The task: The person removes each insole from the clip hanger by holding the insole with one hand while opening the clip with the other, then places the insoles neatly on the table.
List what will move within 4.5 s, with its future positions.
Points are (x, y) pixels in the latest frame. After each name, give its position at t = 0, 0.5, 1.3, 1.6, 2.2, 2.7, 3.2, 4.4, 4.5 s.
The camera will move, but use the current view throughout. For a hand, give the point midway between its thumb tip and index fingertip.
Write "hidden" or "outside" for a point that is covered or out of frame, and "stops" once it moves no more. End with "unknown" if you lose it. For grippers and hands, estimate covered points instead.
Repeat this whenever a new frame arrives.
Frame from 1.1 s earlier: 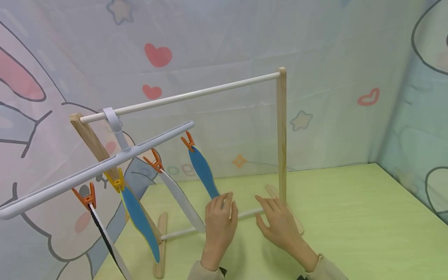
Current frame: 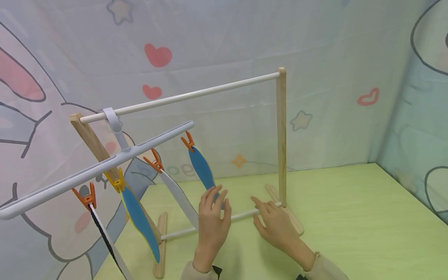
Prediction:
left hand: (226, 192) (221, 190) (205, 188) (203, 189) (195, 190) (186, 189) (182, 188) (174, 185) (174, 184)
right hand: (250, 202) (248, 201) (244, 203) (243, 202) (242, 205) (238, 208) (236, 211) (227, 216) (226, 216)

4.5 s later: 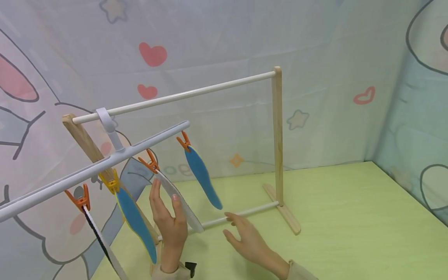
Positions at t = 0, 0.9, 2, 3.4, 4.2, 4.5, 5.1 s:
left hand: (169, 184) (161, 180) (151, 175) (147, 167) (145, 163) stops
right hand: (223, 216) (218, 218) (209, 220) (203, 219) (200, 217) (200, 217) (195, 218)

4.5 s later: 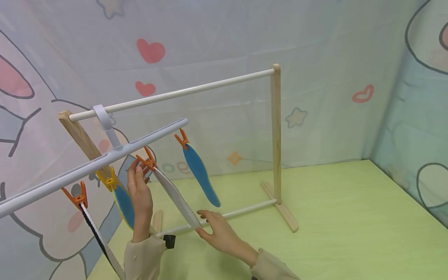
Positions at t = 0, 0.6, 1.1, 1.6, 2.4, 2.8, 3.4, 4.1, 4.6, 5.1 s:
left hand: (143, 160) (143, 159) (146, 158) (146, 156) (145, 155) (147, 153) stops

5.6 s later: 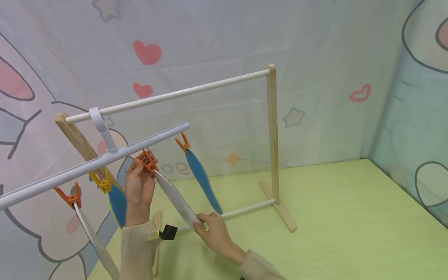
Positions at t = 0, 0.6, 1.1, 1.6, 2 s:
white insole: (179, 201) (180, 202) (181, 203) (185, 201) (191, 200)
right hand: (194, 217) (195, 217) (197, 218) (201, 216) (206, 216)

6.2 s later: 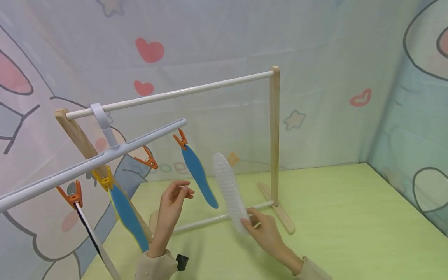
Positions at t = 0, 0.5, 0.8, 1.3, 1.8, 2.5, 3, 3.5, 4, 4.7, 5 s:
white insole: (231, 193) (240, 192) (245, 192) (252, 189) (260, 185) (270, 178) (280, 176) (289, 178) (299, 177) (306, 182) (309, 185)
left hand: (190, 183) (196, 185) (200, 187) (205, 191) (209, 193) (212, 195) stops
right hand: (239, 212) (246, 212) (250, 211) (257, 209) (264, 206) (273, 201) (281, 201) (290, 203) (299, 203) (305, 203) (308, 204)

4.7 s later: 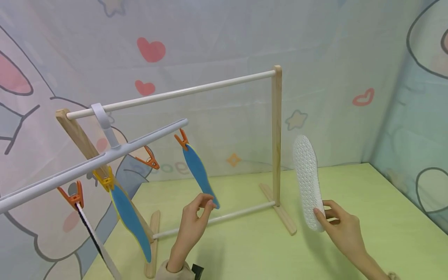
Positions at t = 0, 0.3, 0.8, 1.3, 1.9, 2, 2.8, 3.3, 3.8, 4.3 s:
white insole: (309, 183) (311, 186) (313, 191) (314, 199) (314, 207) (314, 208) (313, 218) stops
right hand: (308, 204) (311, 204) (313, 206) (312, 208) (313, 212) (313, 213) (314, 216) (315, 218) (318, 218) (319, 218)

